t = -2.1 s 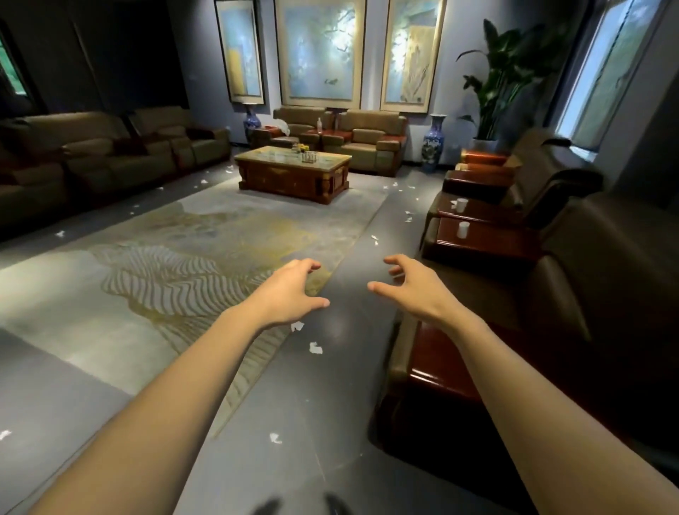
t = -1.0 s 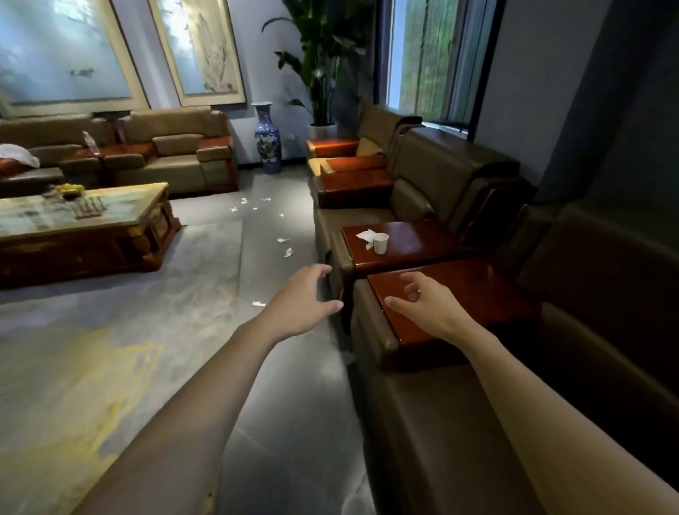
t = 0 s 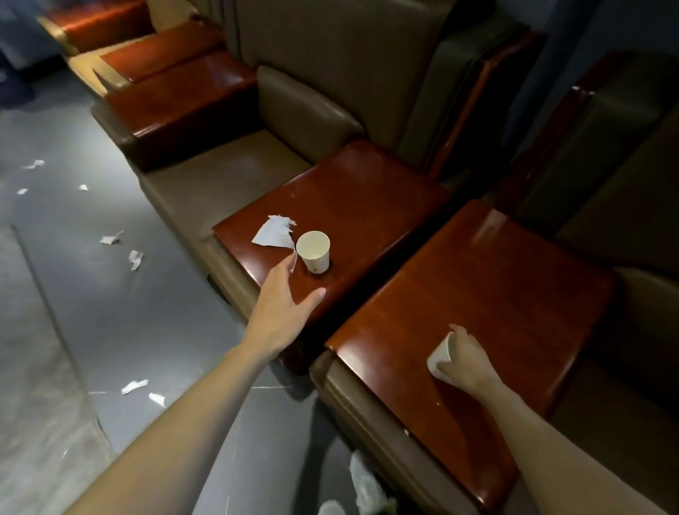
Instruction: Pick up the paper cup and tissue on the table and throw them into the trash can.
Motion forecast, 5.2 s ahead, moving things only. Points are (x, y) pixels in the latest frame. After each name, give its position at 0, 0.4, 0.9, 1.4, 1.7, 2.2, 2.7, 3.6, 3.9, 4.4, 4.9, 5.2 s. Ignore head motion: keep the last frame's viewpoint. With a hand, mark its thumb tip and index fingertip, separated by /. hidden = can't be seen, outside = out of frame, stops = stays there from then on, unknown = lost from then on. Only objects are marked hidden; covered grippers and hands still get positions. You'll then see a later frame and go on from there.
white paper cup: (441, 358) (378, 241) (348, 199) (353, 199) (354, 199) (376, 190) (566, 217) hidden hidden hidden hidden hidden
white paper cup: (314, 252) (314, 252) (314, 252) (314, 252) (318, 250) (325, 218) (511, 153) hidden hidden hidden hidden hidden
white crumpled tissue: (275, 233) (275, 233) (281, 232) (313, 221) (327, 239) hidden hidden hidden hidden hidden hidden hidden
left hand: (325, 285)/(294, 247) (315, 251)/(280, 219) (289, 242)/(280, 224) (325, 242)/(315, 227) (325, 256)/(327, 248) (329, 235)/(333, 230) (511, 184)/(531, 102) unknown
right hand: (443, 370)/(452, 326) (373, 237)/(385, 201) (339, 192)/(351, 153) (345, 188)/(362, 159) (348, 188)/(364, 155) (369, 178)/(389, 136) (558, 190)/(646, 128) unknown

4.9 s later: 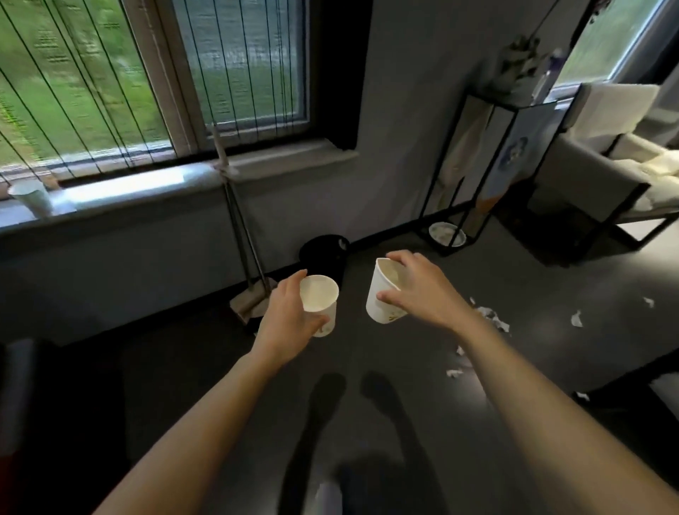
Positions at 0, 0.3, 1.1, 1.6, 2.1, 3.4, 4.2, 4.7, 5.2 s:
white paper cup: (385, 290) (376, 207) (332, 225) hidden hidden hidden hidden hidden hidden
white paper cup: (319, 303) (336, 215) (321, 228) (314, 211) (314, 211) hidden hidden hidden hidden
broom with white grip: (244, 228) (244, 228) (244, 228) (244, 228) (244, 228) (218, 211) (265, 267) (294, 264) (294, 262)
left hand: (326, 316)/(303, 266) (340, 226)/(322, 200) (326, 235)/(311, 224) (312, 208)/(297, 202) (281, 148)/(264, 147) (247, 125)/(225, 134) (257, 161)/(247, 162) (293, 178)/(299, 175) (311, 130)/(334, 154)
right hand: (378, 292)/(386, 251) (371, 207)/(372, 187) (331, 227)/(328, 216) (317, 203)/(314, 197) (281, 143)/(271, 138) (226, 95)/(225, 122) (226, 134)/(232, 152) (221, 133)/(229, 150) (230, 148)/(240, 168)

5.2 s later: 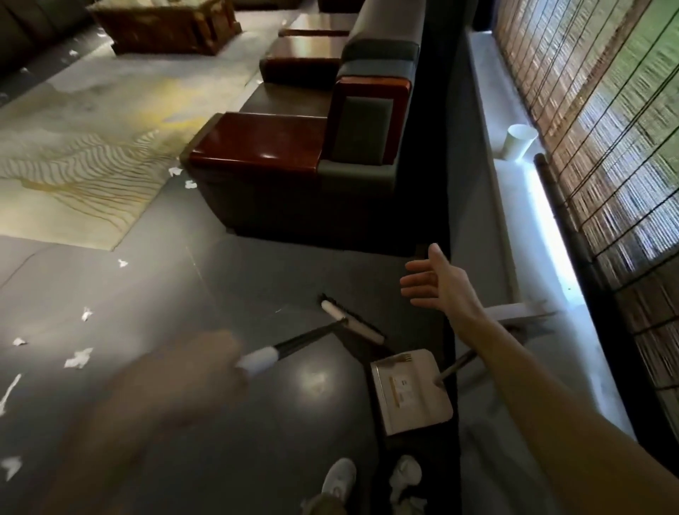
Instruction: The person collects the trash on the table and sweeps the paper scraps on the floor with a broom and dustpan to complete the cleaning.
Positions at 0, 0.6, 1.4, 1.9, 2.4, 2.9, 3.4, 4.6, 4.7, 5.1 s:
broom with white grip: (300, 342) (371, 328) (378, 297) (377, 293) (384, 280) (381, 283) (375, 307) (394, 337) (394, 339) (394, 348)
beige long-handled dustpan: (412, 391) (412, 391) (412, 391) (412, 391) (390, 366) (350, 376) (273, 395) (332, 391) stops
left hand: (301, 350)/(232, 383) (400, 356)/(378, 347) (441, 324)/(384, 310) unknown
right hand: (431, 246)/(404, 267) (372, 340)/(373, 343) (388, 284)/(385, 287) (384, 283)/(384, 283) (399, 250)/(400, 249) (395, 254)/(395, 255) (385, 312)/(386, 312) (406, 374)/(410, 361) (412, 376)/(412, 362) (410, 395)/(408, 367)

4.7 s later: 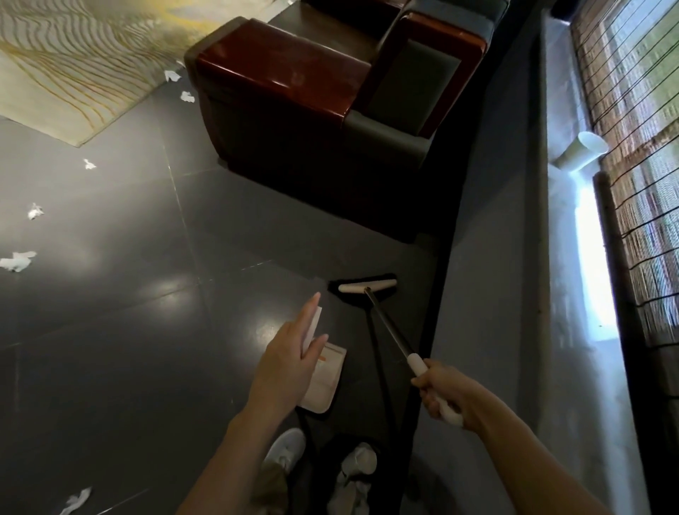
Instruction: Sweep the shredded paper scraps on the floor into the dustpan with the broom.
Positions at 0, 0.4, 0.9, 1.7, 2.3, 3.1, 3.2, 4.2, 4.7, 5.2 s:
broom with white grip: (392, 329) (388, 338) (391, 335) (393, 313) (279, 336) (74, 308) (75, 298) (120, 321) (127, 316) (107, 290)
beige long-handled dustpan: (324, 377) (324, 376) (324, 374) (322, 376) (202, 394) (11, 373) (3, 371) (56, 370) (54, 370) (32, 377)
left hand: (326, 331)/(317, 287) (325, 332)/(319, 286) (323, 335)/(324, 293) (320, 350)/(304, 307) (155, 422)/(124, 369) outside outside outside outside outside
right hand: (418, 381)/(417, 364) (408, 400)/(408, 367) (407, 392)/(404, 366) (402, 372)/(411, 343) (308, 409)/(308, 371) (89, 325)/(98, 323) (91, 330)/(101, 320) (136, 364)/(145, 348) (144, 356)/(145, 344) (125, 336)/(128, 325)

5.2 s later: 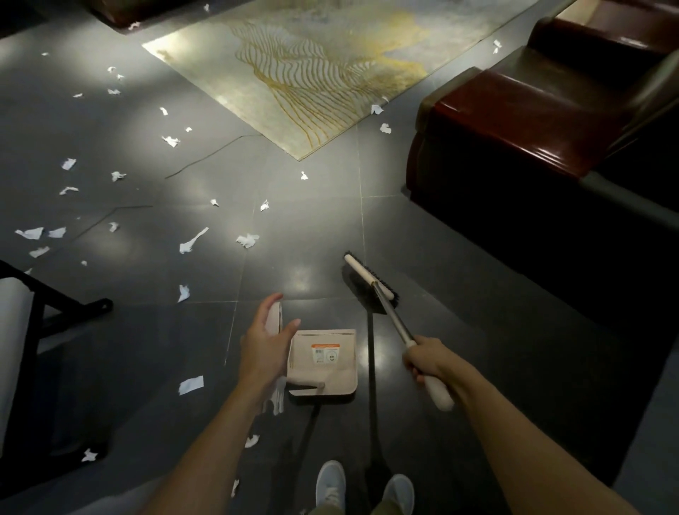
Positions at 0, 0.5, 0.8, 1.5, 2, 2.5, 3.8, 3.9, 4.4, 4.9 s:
broom with white grip: (395, 316) (332, 258) (242, 209) (150, 73) (119, 14) outside outside outside outside outside
beige long-handled dustpan: (323, 362) (287, 328) (236, 280) (113, 115) (87, 39) (43, 8) outside outside outside outside
left hand: (297, 315)/(285, 290) (202, 279)/(189, 265) (156, 237)/(141, 224) (81, 89)/(59, 69) (48, 17)/(25, 2) outside outside outside outside outside
right hand: (407, 361)/(402, 350) (360, 301)/(350, 288) (279, 244)/(269, 234) (177, 96)/(170, 91) (144, 28)/(136, 27) outside outside outside outside outside

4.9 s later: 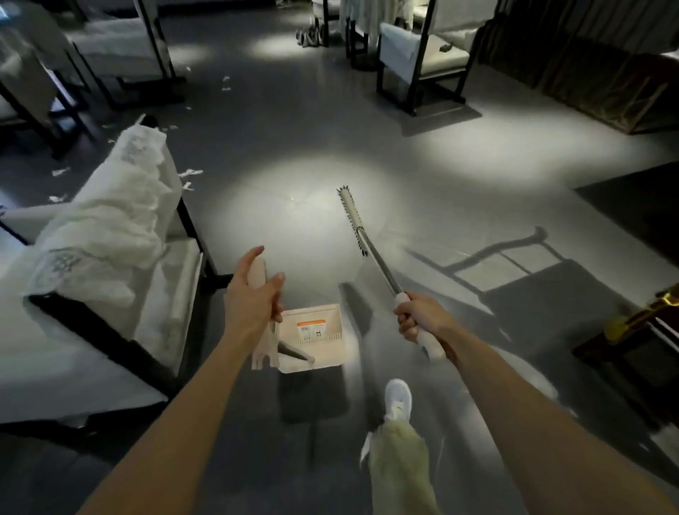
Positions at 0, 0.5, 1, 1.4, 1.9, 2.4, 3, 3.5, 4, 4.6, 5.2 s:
broom with white grip: (384, 269) (347, 112) (304, 59) (296, 34) (280, 11) outside outside outside outside outside outside
beige long-handled dustpan: (310, 338) (319, 154) (287, 83) (280, 46) (270, 22) (264, 4) outside outside outside outside outside
left hand: (280, 272)/(265, 245) (286, 125)/(275, 112) (271, 62)/(265, 52) (265, 29)/(259, 21) (257, 8)/(251, 2) outside outside outside outside outside outside
right hand: (397, 315)/(390, 302) (359, 134)/(356, 131) (316, 77)/(315, 70) (305, 45)/(303, 45) (288, 20)/(286, 20) (284, 2)/outside outside outside outside outside outside

